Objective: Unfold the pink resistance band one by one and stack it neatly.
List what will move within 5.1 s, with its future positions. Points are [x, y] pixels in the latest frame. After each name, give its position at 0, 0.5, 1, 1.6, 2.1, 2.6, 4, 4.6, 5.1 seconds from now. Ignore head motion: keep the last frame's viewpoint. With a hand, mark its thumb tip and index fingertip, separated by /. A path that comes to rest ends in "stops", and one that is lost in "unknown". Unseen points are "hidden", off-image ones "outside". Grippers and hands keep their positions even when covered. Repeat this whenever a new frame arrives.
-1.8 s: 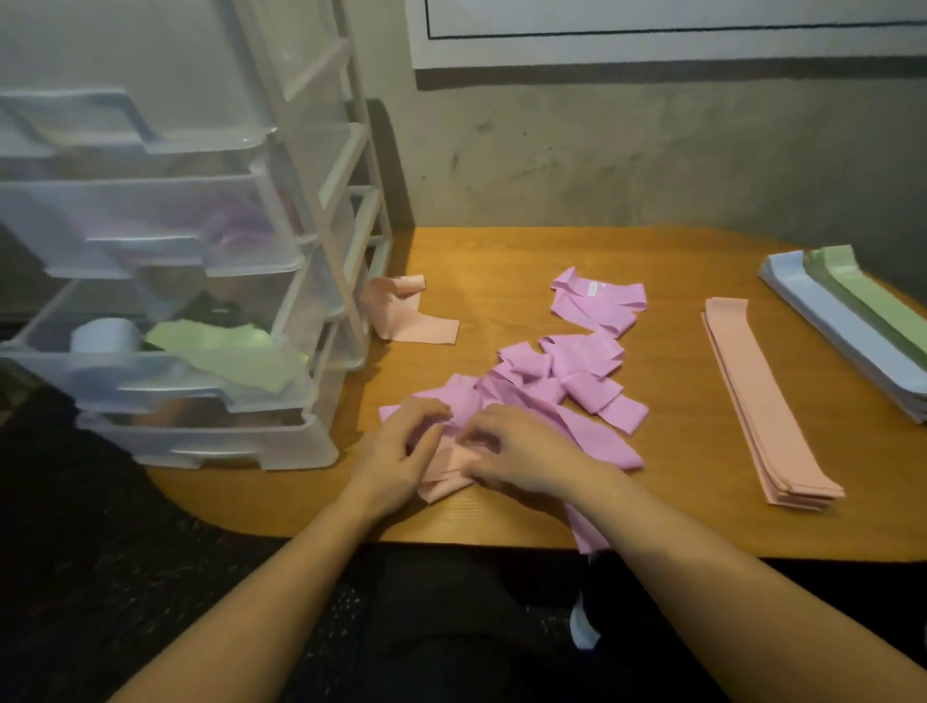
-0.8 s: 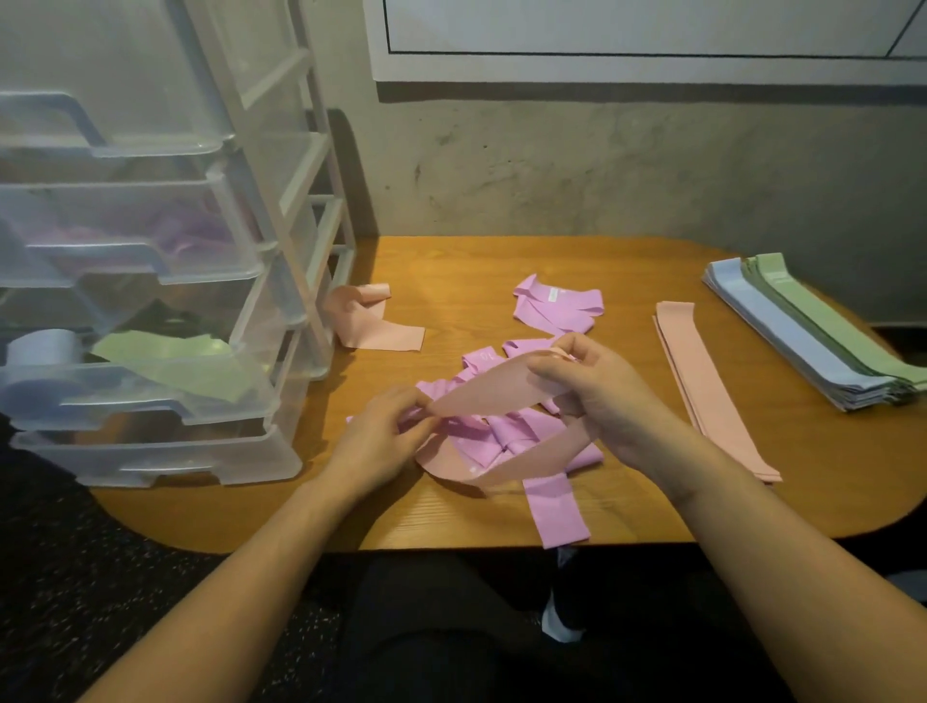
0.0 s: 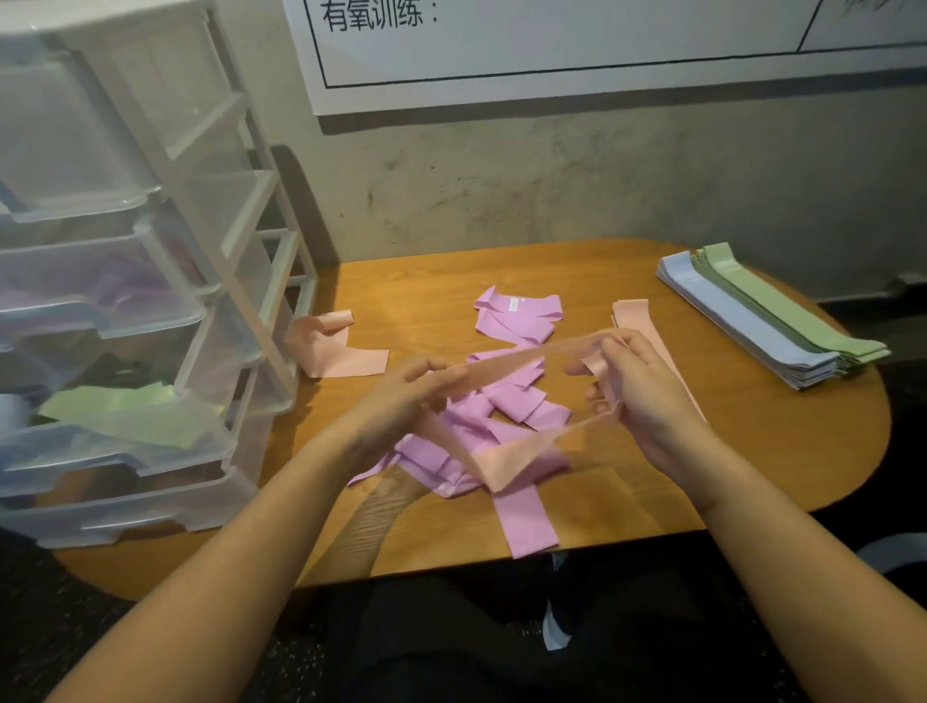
peach resistance band: [514, 413] [558, 394] [609, 393] [639, 384] [645, 363] [633, 324] [659, 383] [660, 371] [660, 371]
left hand: [463, 371]/[466, 381] [518, 346]/[531, 314] [599, 317]/[610, 307] [627, 304]/[633, 285] [644, 318]/[652, 305] [607, 271]/[613, 261] [631, 314]/[621, 298] [489, 354]/[497, 347] [368, 396]/[368, 388]
right hand: [604, 341]/[587, 341] [606, 372]/[589, 383] [636, 333]/[631, 309] [667, 311]/[659, 306] [669, 286]/[655, 285] [641, 365]/[628, 352] [688, 407]/[678, 380] [587, 380]/[571, 364] [406, 366]/[391, 361]

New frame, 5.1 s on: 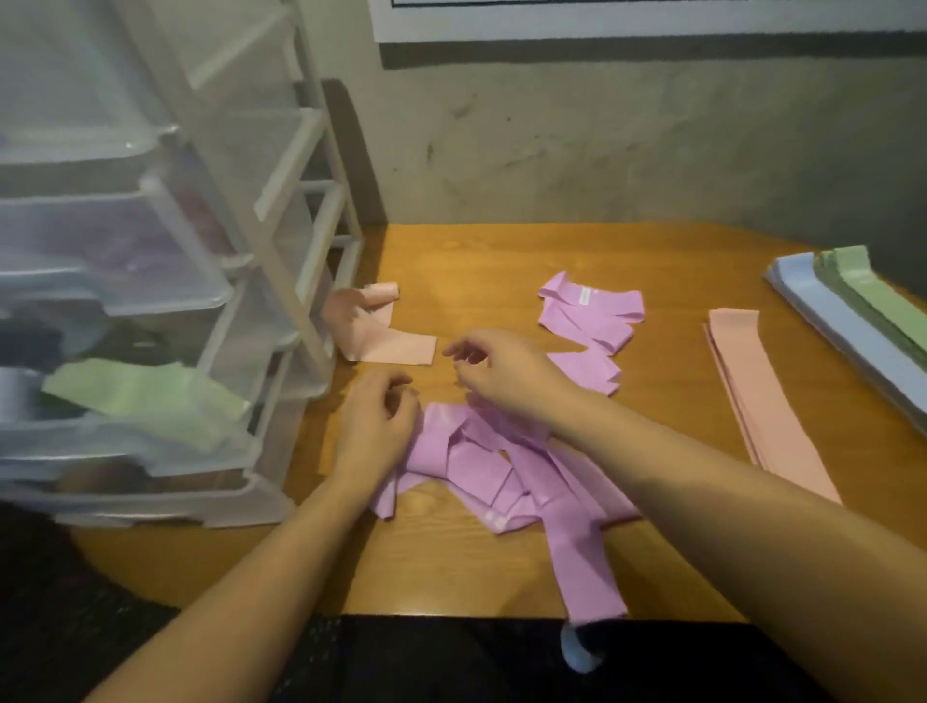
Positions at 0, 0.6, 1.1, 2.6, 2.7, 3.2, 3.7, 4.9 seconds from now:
peach resistance band: [371, 328] [359, 331] [413, 356] [644, 468] [651, 460] [678, 467] [733, 436] [792, 362]
left hand: [412, 393]/[413, 383] [381, 398]/[373, 381] [436, 405]/[393, 348] [649, 299]/[630, 326] [666, 301]/[642, 324] [757, 308]/[750, 353] [808, 342]/[809, 337] [813, 239]/[805, 225]
right hand: [461, 367]/[443, 357] [360, 358]/[369, 359] [457, 355]/[466, 355] [728, 428]/[688, 388] [725, 438]/[689, 393] [742, 366]/[735, 363] [847, 325]/[859, 315] [858, 402]/[838, 413]

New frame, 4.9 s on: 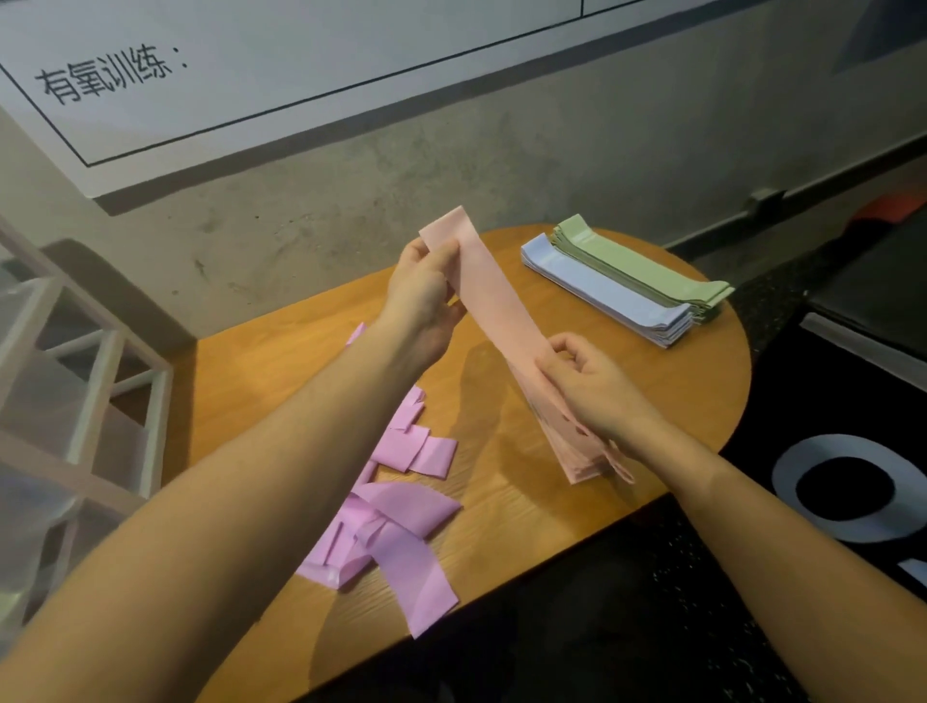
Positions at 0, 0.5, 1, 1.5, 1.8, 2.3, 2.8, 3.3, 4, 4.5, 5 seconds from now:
peach resistance band: [514, 333] [544, 351] [542, 382] [543, 384] hidden hidden hidden hidden hidden hidden hidden
stack of peach resistance bands: [558, 428] [558, 428] [558, 428] [544, 386] [544, 384] [530, 376] [516, 356] [531, 382] [538, 378] stops
left hand: [459, 247]/[453, 237] [501, 274]/[493, 266] [507, 307]/[498, 305] [512, 320]/[510, 296] [508, 319]/[503, 303] [465, 322]/[474, 305] [428, 343]/[446, 310] [452, 385]/[455, 346] [444, 382]/[446, 364] [444, 389]/[433, 381] [442, 359]/[444, 344]
right hand: [537, 352]/[535, 364] [579, 388]/[568, 363] [571, 409]/[574, 382] [569, 425]/[582, 405] [565, 431]/[585, 415] [567, 437]/[585, 418] [594, 383]/[596, 368] [616, 391]/[602, 345] [634, 386]/[618, 372] [649, 395]/[645, 379] [648, 397]/[649, 382]

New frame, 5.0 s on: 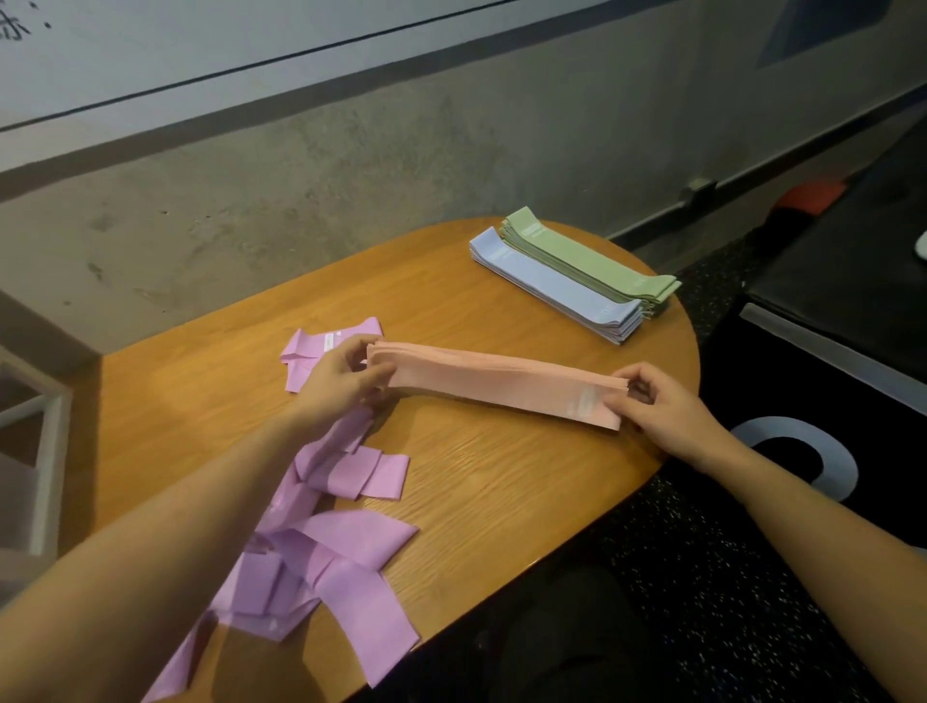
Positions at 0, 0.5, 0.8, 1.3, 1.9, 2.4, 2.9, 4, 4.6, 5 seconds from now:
stack of peach resistance bands: [497, 383] [501, 314] [513, 306] [512, 309] [500, 315] stops
pink resistance band: [322, 352] [322, 352] [322, 352] [322, 352] [322, 352] [322, 352] [322, 352] [319, 396] [392, 430] [415, 444]
bunch of crumpled pink resistance bands: [348, 459] [348, 459] [348, 459] [348, 459] [348, 459] [348, 459] [331, 457] [193, 469] [207, 477] [207, 477]
left hand: [389, 368]/[391, 351] [427, 266]/[422, 243] [450, 252]/[446, 240] [450, 258]/[438, 247] [390, 320]/[399, 316] [321, 469]/[330, 452] [346, 430]/[344, 410] [263, 421]/[262, 409] [397, 446]/[391, 441] [376, 430]/[381, 425]
right hand: [604, 398]/[605, 383] [585, 347]/[577, 337] [578, 341]/[574, 334] [578, 342]/[576, 336] [532, 355]/[516, 352] [425, 420]/[413, 419] [371, 382]/[355, 379] [362, 390]/[358, 390] [447, 403]/[441, 403] [475, 397]/[467, 395]

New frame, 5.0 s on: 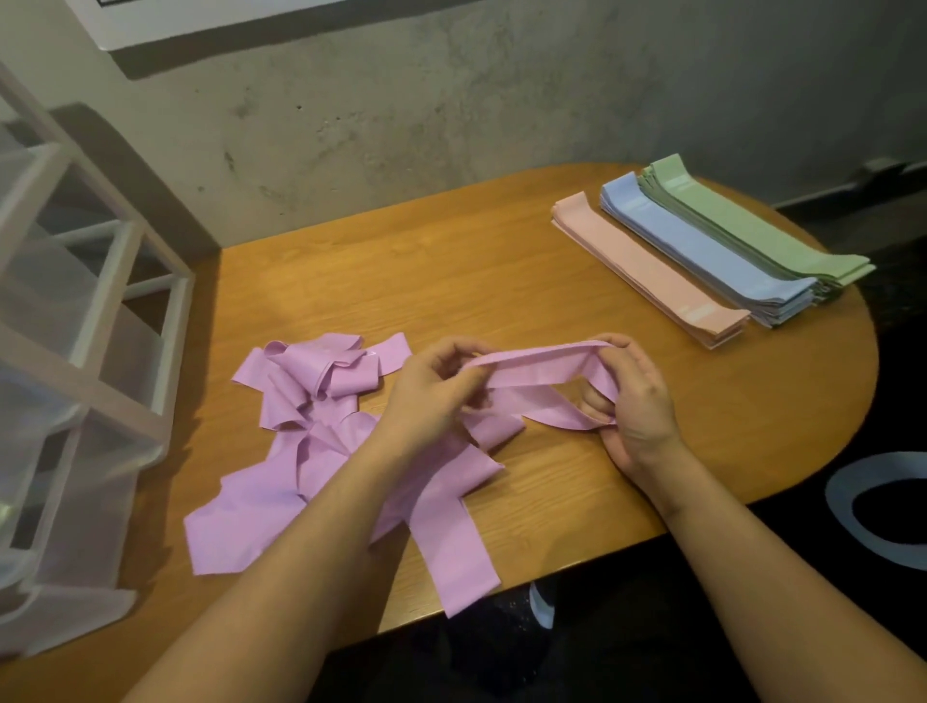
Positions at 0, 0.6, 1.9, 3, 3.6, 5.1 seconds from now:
pink resistance band: [539, 384] [572, 394] [545, 431] [589, 402] [560, 345] [567, 375]
left hand: [487, 364]/[497, 359] [505, 339]/[525, 352] [520, 376]/[545, 363] [598, 341]/[618, 316] [531, 248]/[573, 241] [507, 279]/[510, 262]
right hand: [596, 352]/[590, 348] [625, 354]/[624, 355] [568, 393]/[555, 377] [623, 326]/[607, 291] [565, 387]/[586, 379] [615, 458]/[642, 473]

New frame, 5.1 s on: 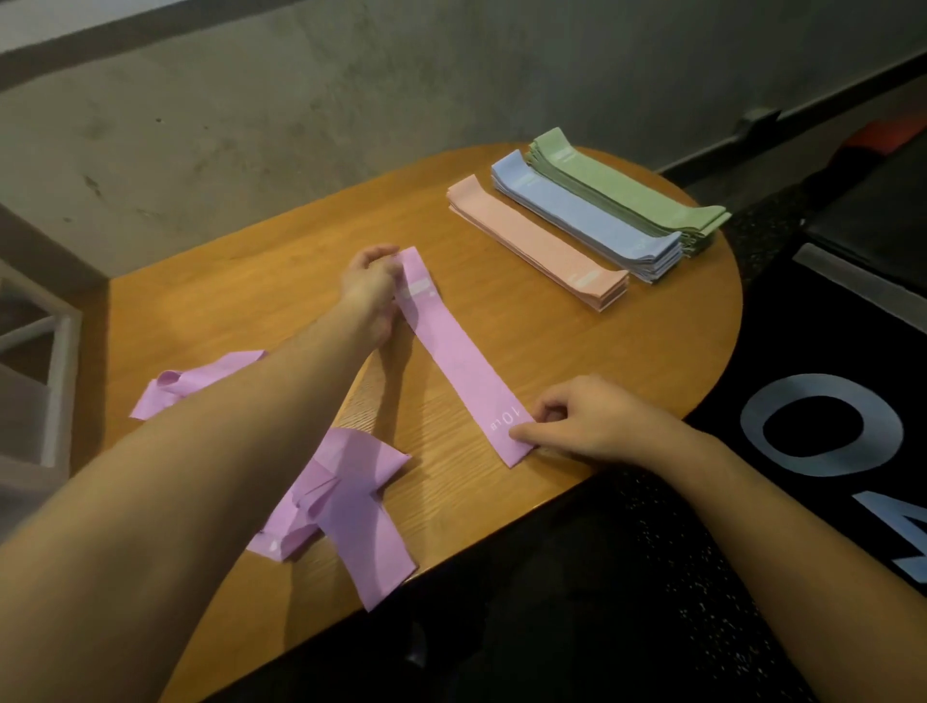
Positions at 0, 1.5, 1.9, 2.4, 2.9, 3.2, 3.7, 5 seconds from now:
pink resistance band: [461, 358] [441, 354] [411, 336] stops
pink resistance band: [362, 507] [362, 507] [362, 507] [362, 507] [328, 479] [300, 455] [322, 470] [338, 489]
left hand: [401, 271]/[402, 254] [385, 265]/[401, 259] [366, 263]/[382, 254] [312, 429]/[301, 426] [321, 491]/[317, 474] [267, 479]/[267, 438] [259, 489]/[269, 465] [253, 487]/[219, 508]
right hand: [512, 429]/[541, 439] [489, 441]/[481, 432] [473, 405]/[459, 398] [372, 456]/[389, 435] [348, 460]/[339, 449] [353, 408]/[340, 405] [375, 409]/[361, 377] [360, 374]/[358, 384]

